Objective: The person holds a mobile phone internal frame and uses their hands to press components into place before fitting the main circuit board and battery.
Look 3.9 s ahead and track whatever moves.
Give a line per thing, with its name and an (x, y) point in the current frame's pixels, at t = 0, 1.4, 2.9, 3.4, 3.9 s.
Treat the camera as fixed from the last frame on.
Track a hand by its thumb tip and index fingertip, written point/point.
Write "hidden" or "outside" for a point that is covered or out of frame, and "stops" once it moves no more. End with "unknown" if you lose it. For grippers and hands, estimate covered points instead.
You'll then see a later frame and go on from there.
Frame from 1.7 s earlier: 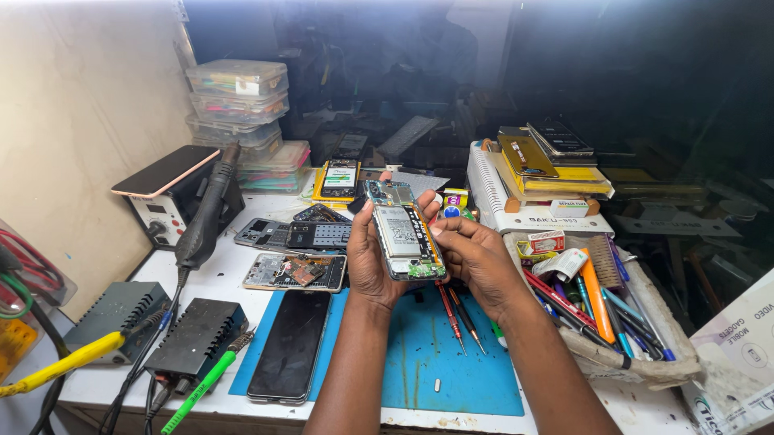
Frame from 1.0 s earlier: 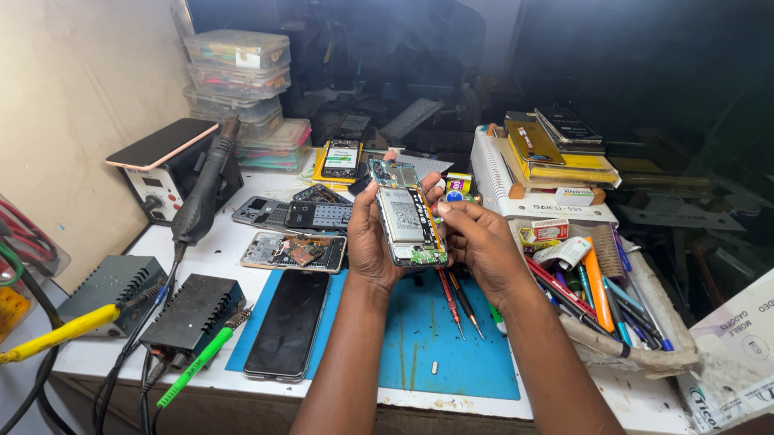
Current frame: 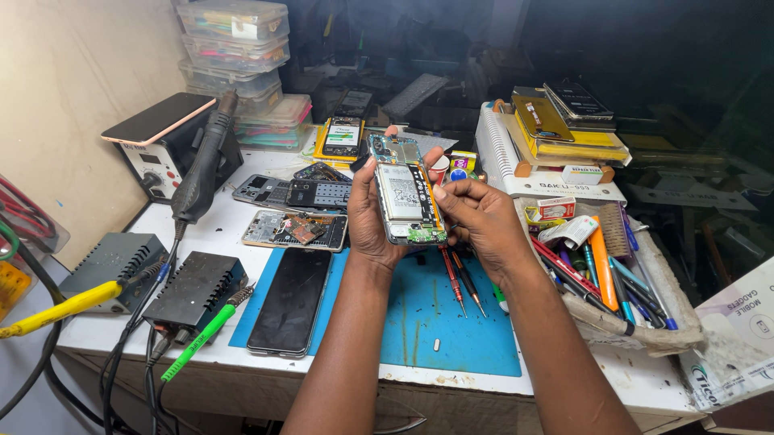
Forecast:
opened smartphone body with battery and screen: (406, 191) (384, 179) (372, 182) (368, 269) (345, 290)
blue phone internal frame: hidden (405, 239) (405, 239) (400, 222) (407, 195)
left hand: (369, 159)/(394, 125) (342, 159)/(361, 132) (328, 155)/(329, 144) (338, 258)/(321, 230) (377, 304)/(301, 269)
right hand: (441, 191)/(438, 197) (422, 217)/(424, 192) (440, 222)/(446, 222) (427, 236)/(438, 243) (435, 217)/(448, 224)

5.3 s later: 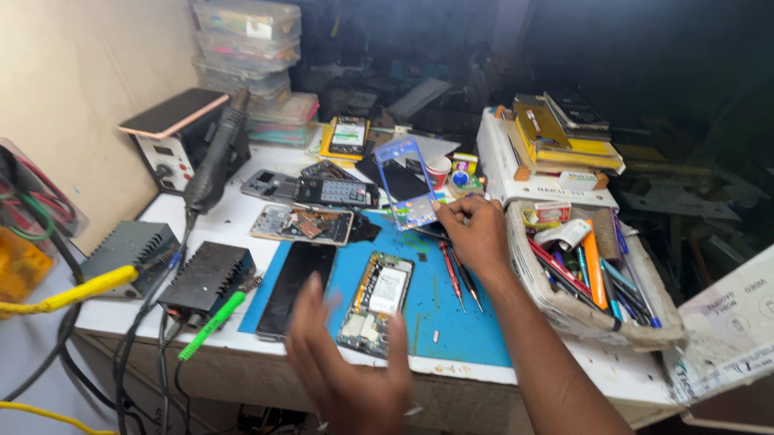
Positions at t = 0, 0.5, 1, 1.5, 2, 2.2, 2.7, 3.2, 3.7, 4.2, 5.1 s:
blue phone internal frame: (406, 184) (390, 189) (367, 191) (391, 209) (400, 215) (401, 215) (408, 221) (409, 221) (408, 224) (409, 218) (406, 212)
small dark square phone component: (422, 256) (422, 256) (418, 258) (439, 160) (417, 166) (418, 164) hidden hidden hidden hidden hidden
left hand: (396, 320)/(318, 292) (355, 147)/(372, 148) (311, 162)/(330, 149) (330, 153)/(393, 154) (343, 151)/(414, 161) (345, 152)/(414, 162) (366, 150)/(423, 155) (367, 151)/(427, 155) (375, 150)/(429, 160) (393, 162)/(411, 170) (383, 166)/(411, 168)
right hand: (436, 209)/(448, 218) (434, 207)/(439, 217) (421, 257)/(432, 252) (441, 167)/(445, 158) (417, 167)/(415, 164) (419, 164)/(417, 161) (406, 176)/(401, 170) (409, 177)/(405, 172) (411, 182)/(412, 178) (428, 166)/(444, 155) (419, 181)/(411, 166)

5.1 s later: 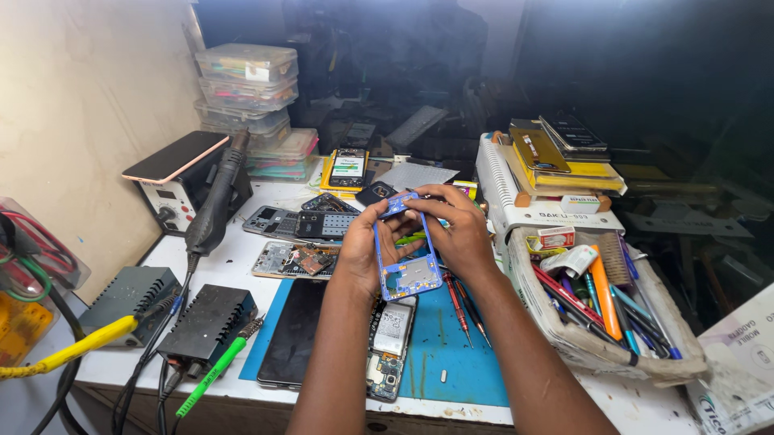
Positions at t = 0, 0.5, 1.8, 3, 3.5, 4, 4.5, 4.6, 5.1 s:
opened smartphone body with battery and screen: (391, 342) (395, 342) (408, 314) (362, 231) (402, 250) (396, 252) (388, 252) (387, 251) (396, 254)
blue phone internal frame: (405, 247) (438, 239) (488, 232) (489, 215) (469, 222) (460, 226) (473, 222) stops
left hand: (380, 199)/(409, 198) (415, 330)/(365, 308) (381, 313)/(353, 281) (335, 198)/(347, 205) (415, 219)/(418, 215) (406, 220)/(408, 212) (341, 201)/(395, 213) (335, 204)/(392, 212) (413, 222)/(413, 209)
right hand: (417, 213)/(408, 199) (442, 199)/(439, 177) (473, 178)/(473, 162) (463, 178)/(458, 171) (435, 191)/(430, 185) (425, 198)/(421, 187) (439, 185)/(428, 175) (439, 184)/(429, 174) (429, 189)/(418, 178)

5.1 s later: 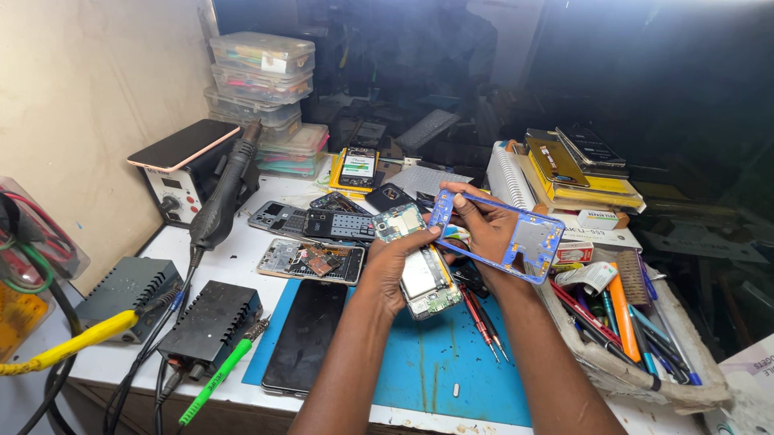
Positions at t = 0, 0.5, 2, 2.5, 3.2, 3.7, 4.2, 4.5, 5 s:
opened smartphone body with battery and screen: (417, 263) (393, 251) (393, 254) (383, 254) (381, 251) (408, 242) (401, 244) (403, 242) (407, 238)
blue phone internal frame: (496, 236) (440, 194) (399, 211) (377, 231) (377, 236) hidden hidden hidden hidden
left hand: (437, 231)/(435, 216) (396, 216)/(392, 209) (322, 223)/(390, 214) (315, 224)/(384, 214) (325, 222)/(372, 196) (399, 222)/(372, 220) (391, 224)/(363, 223) (393, 220)/(364, 219) (402, 219)/(371, 212)
right hand: (456, 197)/(443, 185) (433, 224)/(426, 217) (434, 248)/(432, 234) (430, 281)/(418, 262) (427, 288)/(416, 266) (454, 266)/(445, 256) stops

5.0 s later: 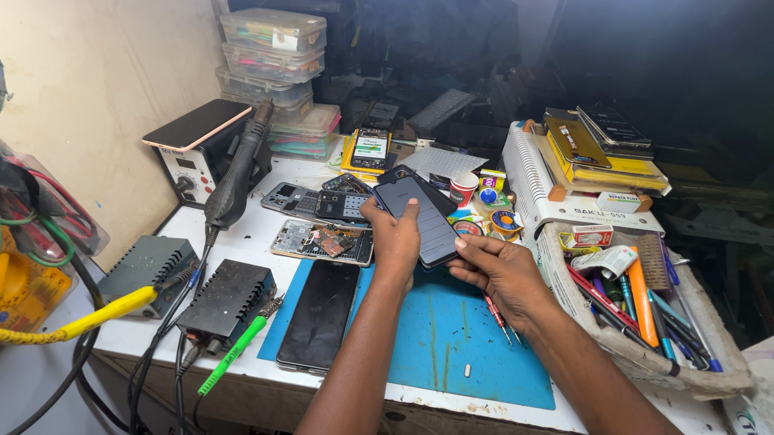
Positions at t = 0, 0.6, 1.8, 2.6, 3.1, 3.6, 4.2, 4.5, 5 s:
opened smartphone body with battery and screen: (418, 221) (422, 216) (418, 220) (418, 235) (426, 237) (432, 242) (437, 246) (456, 242) (461, 239)
left hand: (414, 202)/(382, 195) (421, 203)/(384, 187) (417, 196)/(404, 179) (373, 181)/(392, 180) (383, 181)/(395, 178) (424, 191)/(424, 180) (426, 188)/(429, 181) (400, 176)/(450, 166) (432, 186)/(461, 185)
right hand: (463, 244)/(454, 244) (458, 241)/(449, 250) (457, 246)/(447, 247) (453, 253)/(443, 240) (457, 254)/(447, 242) (455, 257)/(444, 243) (452, 261)/(451, 238) (479, 236)/(451, 239) (482, 230)/(461, 242)

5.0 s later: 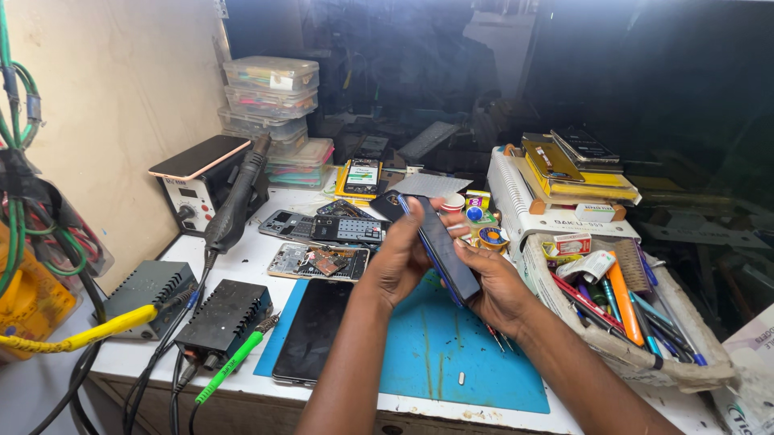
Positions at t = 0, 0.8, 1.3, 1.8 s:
opened smartphone body with battery and screen: (440, 249) (423, 240) (436, 247) (439, 256)
blue phone internal frame: (433, 255) (421, 239) (435, 244) (438, 251)
left hand: (408, 200)/(438, 200) (429, 204)/(412, 207) (423, 203)/(428, 207) (435, 210)/(434, 212)
right hand: (460, 241)/(442, 253) (440, 257)/(440, 246) (449, 246)/(449, 239) (455, 243)/(454, 242)

